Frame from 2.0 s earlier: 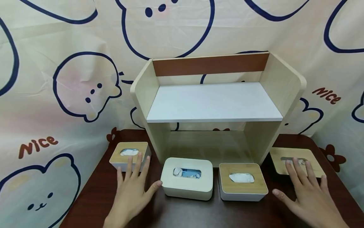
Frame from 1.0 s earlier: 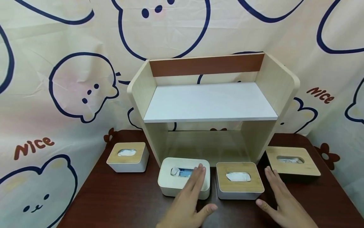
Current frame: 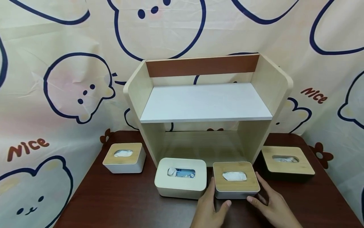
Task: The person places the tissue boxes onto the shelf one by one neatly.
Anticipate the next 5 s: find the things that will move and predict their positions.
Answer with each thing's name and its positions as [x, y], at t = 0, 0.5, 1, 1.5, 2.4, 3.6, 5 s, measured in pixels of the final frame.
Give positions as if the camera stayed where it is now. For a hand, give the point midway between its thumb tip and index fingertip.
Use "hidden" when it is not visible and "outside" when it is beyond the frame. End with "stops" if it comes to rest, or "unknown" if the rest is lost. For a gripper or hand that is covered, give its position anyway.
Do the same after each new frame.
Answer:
white tissue box with bamboo lid: [235, 180] [235, 180] [230, 180] [231, 174] [231, 155] [229, 150] [229, 149]
left hand: [218, 187] [214, 184] [208, 183] [209, 178] [211, 158] [211, 152] [212, 149]
right hand: [247, 183] [247, 183] [243, 182] [244, 178] [244, 158] [241, 152] [241, 153]

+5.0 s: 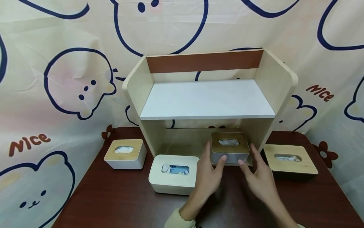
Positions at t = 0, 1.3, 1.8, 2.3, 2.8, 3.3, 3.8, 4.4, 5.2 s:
cream plastic tissue box: [175, 174] [175, 174] [175, 174] [175, 175] [175, 174] [177, 173] [180, 166] [184, 154] [182, 147]
left hand: [213, 147] [161, 159] [152, 169] [152, 175] [152, 177] [154, 175] [157, 169] [160, 157] [161, 149]
right hand: [242, 151] [194, 170] [192, 176] [192, 177] [193, 178] [195, 176] [199, 168] [201, 156] [198, 148]

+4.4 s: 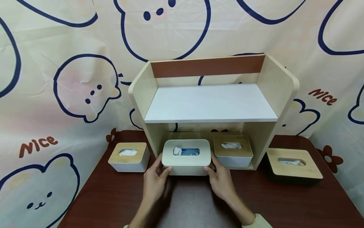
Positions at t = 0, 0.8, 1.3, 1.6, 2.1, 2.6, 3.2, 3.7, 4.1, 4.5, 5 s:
cream plastic tissue box: [187, 156] [185, 149] stops
left hand: [163, 160] [164, 152] [164, 151] [164, 151] [164, 151] [164, 150] [160, 157] [149, 165] [129, 166] [112, 164] [105, 159]
right hand: [204, 159] [201, 151] [202, 150] [202, 150] [201, 150] [201, 149] [193, 156] [175, 166] [161, 167] [151, 171] [143, 168]

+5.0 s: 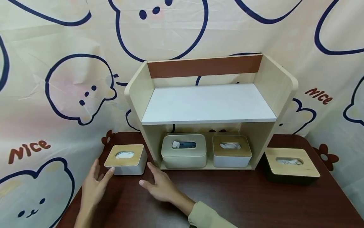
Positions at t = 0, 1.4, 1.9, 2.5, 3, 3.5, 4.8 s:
white tissue box with bamboo lid: [126, 159] [126, 169] [126, 174] [134, 177] [147, 175] [162, 166] [167, 130]
left hand: [101, 163] [106, 174] [106, 183] [112, 191] [123, 186] [138, 175] [139, 137]
right hand: [140, 171] [135, 176] [137, 180] [149, 181] [164, 176] [181, 170] [190, 136]

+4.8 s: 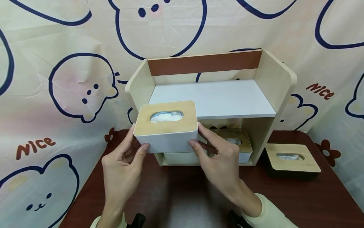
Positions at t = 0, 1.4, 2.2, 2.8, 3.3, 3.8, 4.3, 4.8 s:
white tissue box with bamboo lid: [167, 126] [168, 93] stops
left hand: [139, 134] [141, 95] [143, 97] [146, 116] [160, 133] [185, 146] [214, 155] [243, 163]
right hand: [189, 132] [185, 93] [185, 96] [194, 114] [208, 136] [224, 152] [250, 160] [280, 165]

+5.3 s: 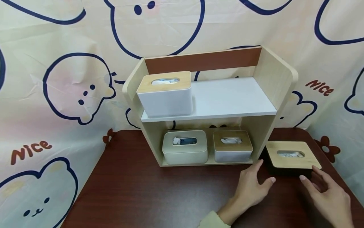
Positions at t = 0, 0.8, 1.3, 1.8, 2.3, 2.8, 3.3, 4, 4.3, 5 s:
dark tissue box with bamboo lid: [291, 158] [291, 158] [291, 159] [295, 162] [297, 167] [300, 170] [297, 174] [272, 172] [259, 168] [234, 157]
left hand: [265, 168] [269, 163] [270, 163] [272, 165] [271, 166] [270, 167] [264, 169] [240, 169] [228, 168] [203, 163]
right hand: [307, 171] [312, 167] [311, 163] [319, 168] [323, 173] [329, 178] [327, 184] [301, 180] [284, 175] [257, 161]

